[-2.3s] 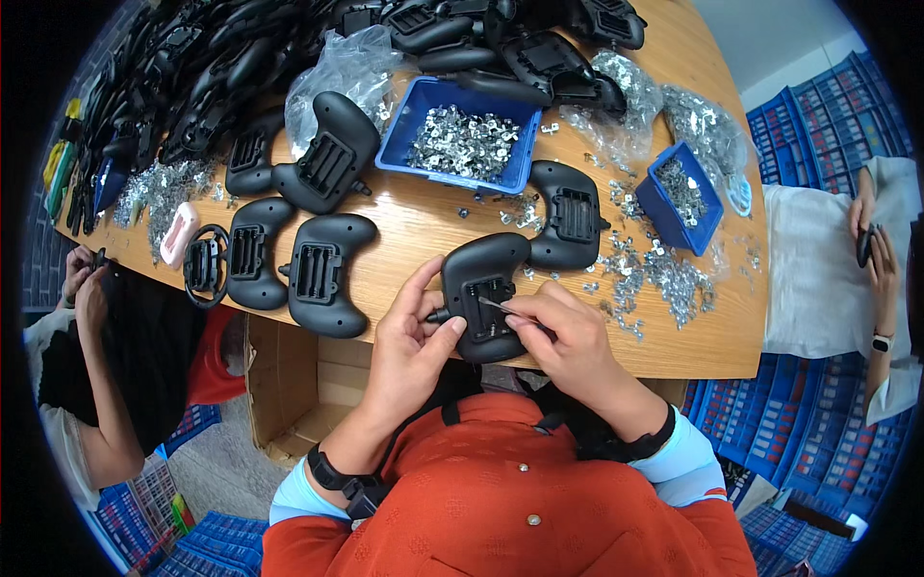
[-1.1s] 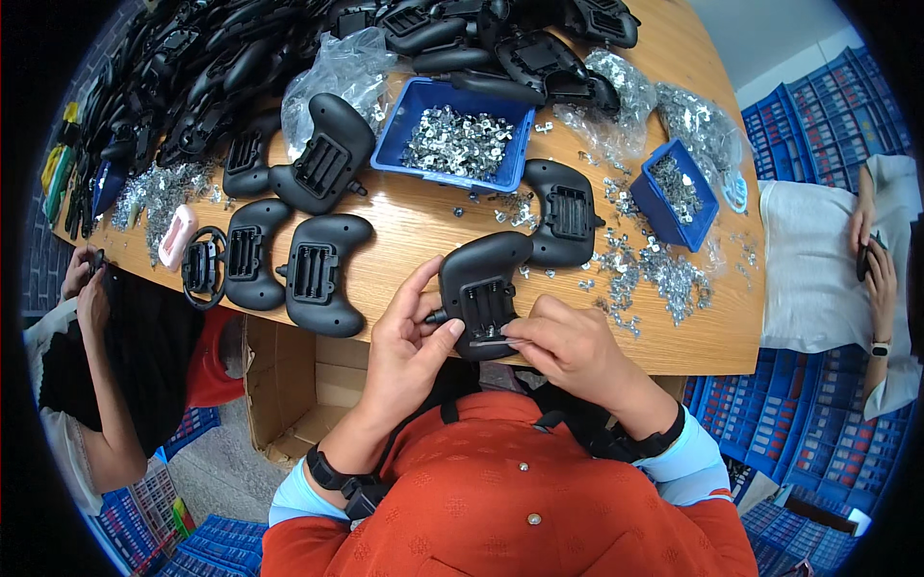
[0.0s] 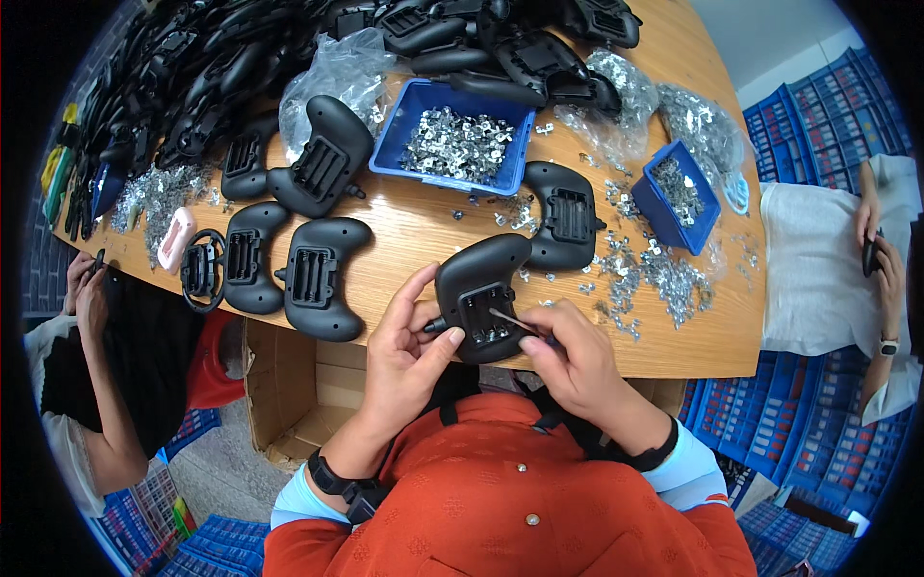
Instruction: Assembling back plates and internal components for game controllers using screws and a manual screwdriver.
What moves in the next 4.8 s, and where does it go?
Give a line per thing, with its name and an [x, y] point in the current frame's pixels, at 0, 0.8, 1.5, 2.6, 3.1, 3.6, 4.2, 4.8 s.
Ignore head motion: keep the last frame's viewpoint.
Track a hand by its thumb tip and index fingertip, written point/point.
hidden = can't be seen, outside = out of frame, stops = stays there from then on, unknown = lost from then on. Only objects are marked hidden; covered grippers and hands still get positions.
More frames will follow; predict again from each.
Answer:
small screwdriver: [525, 327] [529, 329] [533, 330] [523, 347] stops
left hand: [458, 333]/[433, 265] [457, 332]/[429, 258] [474, 344]/[426, 254] [474, 346]/[435, 261] [481, 355]/[459, 293] [484, 352]/[460, 300] [484, 353]/[460, 301] [483, 352]/[460, 293]
right hand: [525, 341]/[533, 318] [519, 364]/[497, 338] [551, 361]/[541, 322] [561, 375]/[550, 344] [559, 374]/[556, 342] [566, 373]/[560, 344] [553, 372]/[559, 364] [556, 373]/[556, 352]

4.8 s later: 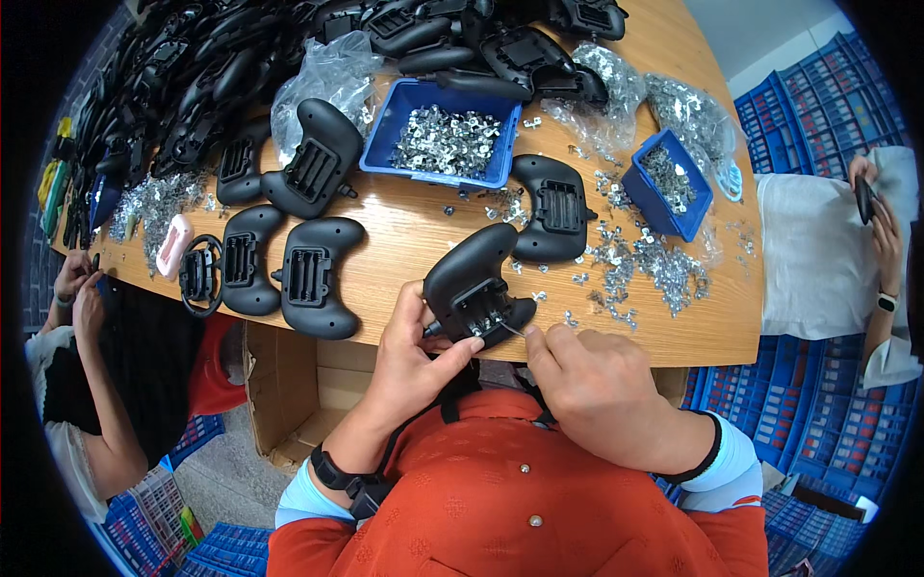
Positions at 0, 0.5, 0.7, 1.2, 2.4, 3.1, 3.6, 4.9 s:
black game controller shell: [474, 288] [472, 288] [473, 289] [469, 290] [469, 290] [468, 290] [467, 289] [529, 379]
small screwdriver: [518, 333] [511, 341] [512, 339] [509, 337] [501, 345] [503, 346] [499, 344] hidden
left hand: [477, 345]/[453, 287] [475, 344]/[451, 287] [479, 340]/[452, 293] [481, 343]/[449, 292] [479, 339]/[445, 298] [480, 340]/[448, 297] [481, 339]/[445, 296] [480, 380]/[490, 366]
right hand: [551, 364]/[549, 342] [549, 370]/[542, 341] [546, 367]/[544, 348] [537, 361]/[546, 360] [535, 372]/[534, 355] [535, 376]/[536, 356] [529, 372]/[531, 357] [560, 396]/[550, 379]

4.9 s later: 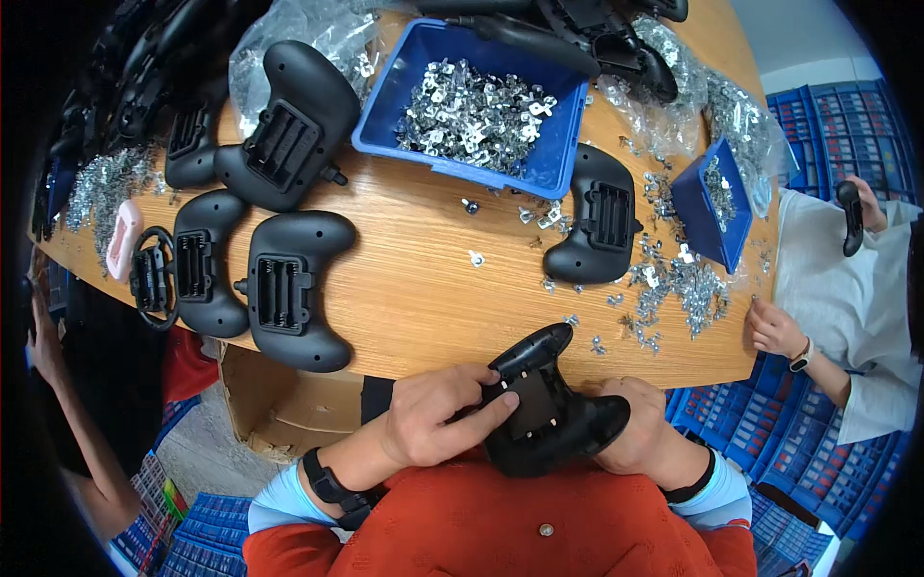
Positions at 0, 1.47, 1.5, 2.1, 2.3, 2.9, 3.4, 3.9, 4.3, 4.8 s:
black game controller shell: [546, 407] [444, 319] [433, 315] [288, 298] [270, 287] stops
black game controller shell: [293, 290] [293, 290] [293, 290] [293, 290] [374, 248] [386, 262] stops
small screwdriver: hidden [563, 393] [563, 393] [553, 389] [549, 389] [540, 370] [539, 364] [540, 361] [536, 359] [573, 353]
left hand: [492, 407]/[508, 400] [439, 369]/[416, 357] [427, 369]/[401, 356] [307, 307]/[246, 255] [404, 346]/[403, 302] [410, 336]/[407, 304] [450, 368]/[457, 356] [427, 413]/[448, 416] unknown
right hand: [577, 426]/[569, 410] [584, 412]/[575, 397] [587, 413]/[579, 399] [581, 408]/[575, 394] [575, 407]/[571, 392] [566, 388]/[558, 372] [563, 377]/[557, 363] [564, 372]/[560, 362] [558, 376]/[556, 356] [580, 369]/[587, 354]

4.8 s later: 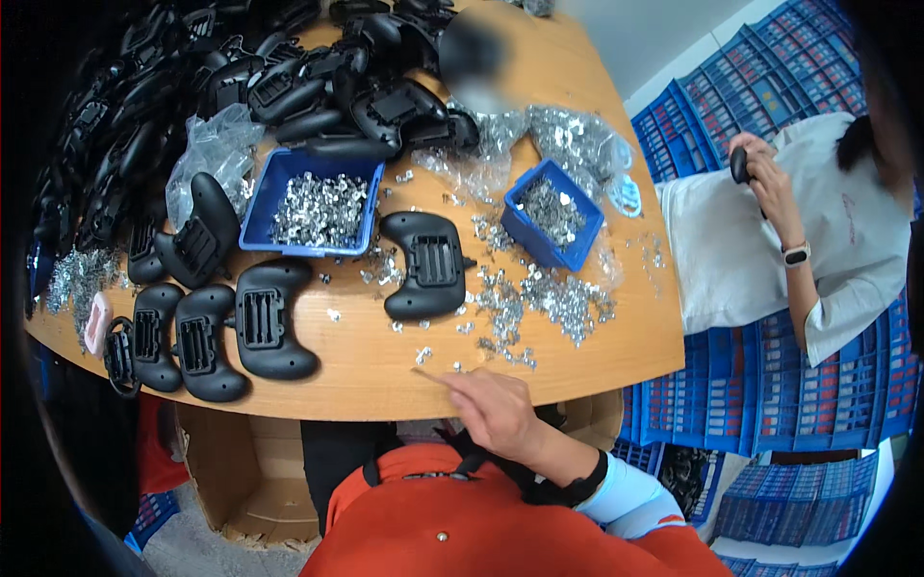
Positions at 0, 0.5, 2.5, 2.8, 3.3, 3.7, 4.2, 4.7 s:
black game controller shell: [430, 265] [413, 266] [374, 408] [382, 411] [379, 412] stops
small screwdriver: [439, 379] [415, 212] [433, 362] [438, 357] [416, 349] [417, 343] [395, 369] [387, 377]
left hand: [131, 430]/[134, 393] [165, 517]/[152, 468] [351, 406]/[348, 379] [365, 405]/[361, 378] [362, 398]/[363, 377] [362, 396]/[366, 375] [362, 406]/[365, 375] [356, 408]/[365, 374]
right hand: [454, 394]/[449, 376] [422, 232]/[426, 204] [433, 353]/[433, 346] [435, 359]/[433, 349] [401, 373]/[391, 356] [401, 376]/[391, 360] [388, 385]/[386, 375] [385, 389]/[382, 380]

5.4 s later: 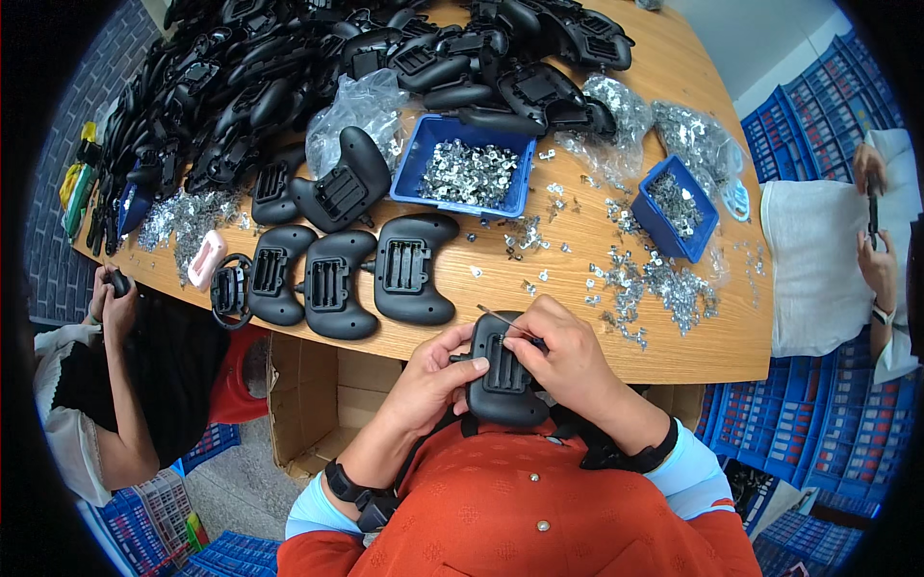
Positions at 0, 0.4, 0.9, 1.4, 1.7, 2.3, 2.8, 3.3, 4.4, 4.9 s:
black game controller shell: [502, 369] [503, 370] [504, 366] [505, 366] [504, 365] [505, 354] stops
small screwdriver: [514, 326] [502, 342] [521, 330] [621, 335] [585, 341] [594, 339] [584, 352] [573, 354] [578, 355] [529, 383]
small metal battery contact: hidden hidden hidden hidden hidden [589, 327] [572, 343] [561, 341] [556, 355] [508, 377]
right hand: [512, 343]/[520, 338] [514, 350]/[515, 341] [526, 340]/[519, 322] [612, 338]/[615, 328] [586, 345]/[591, 336] [590, 340]/[596, 337] [575, 356]/[582, 351] [560, 359]/[568, 349] [562, 361]/[562, 351] [520, 387]/[517, 375]

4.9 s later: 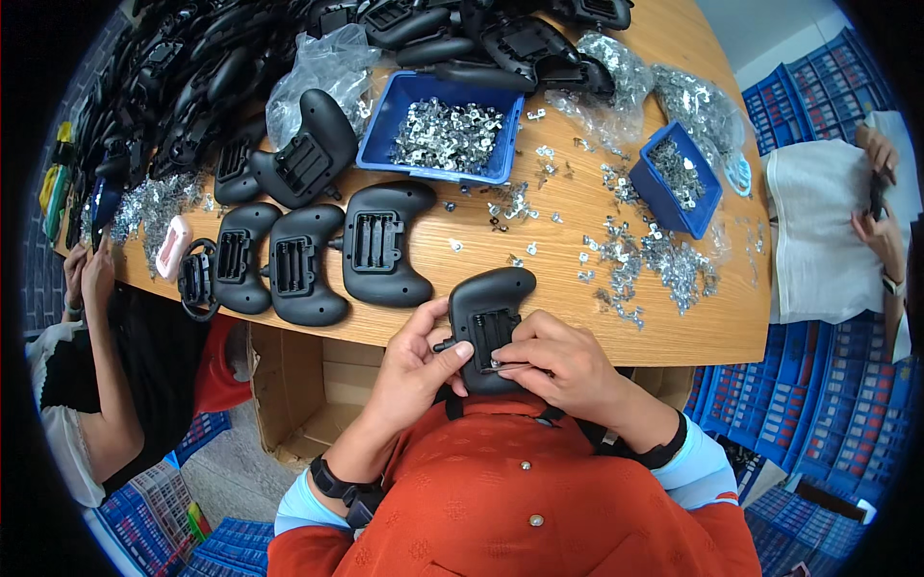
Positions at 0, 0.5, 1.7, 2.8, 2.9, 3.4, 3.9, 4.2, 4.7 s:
small screwdriver: [517, 368] [524, 344] [517, 367] [552, 331] [563, 324] [587, 272] [537, 352] [501, 405] [497, 400]
right hand: [507, 373]/[504, 359] [510, 368]/[504, 354] [506, 376]/[501, 361] [564, 328]/[568, 315] [569, 325]/[574, 311] [592, 279]/[592, 269] [554, 324]/[559, 319] [508, 379]/[507, 372] [509, 380]/[504, 373]

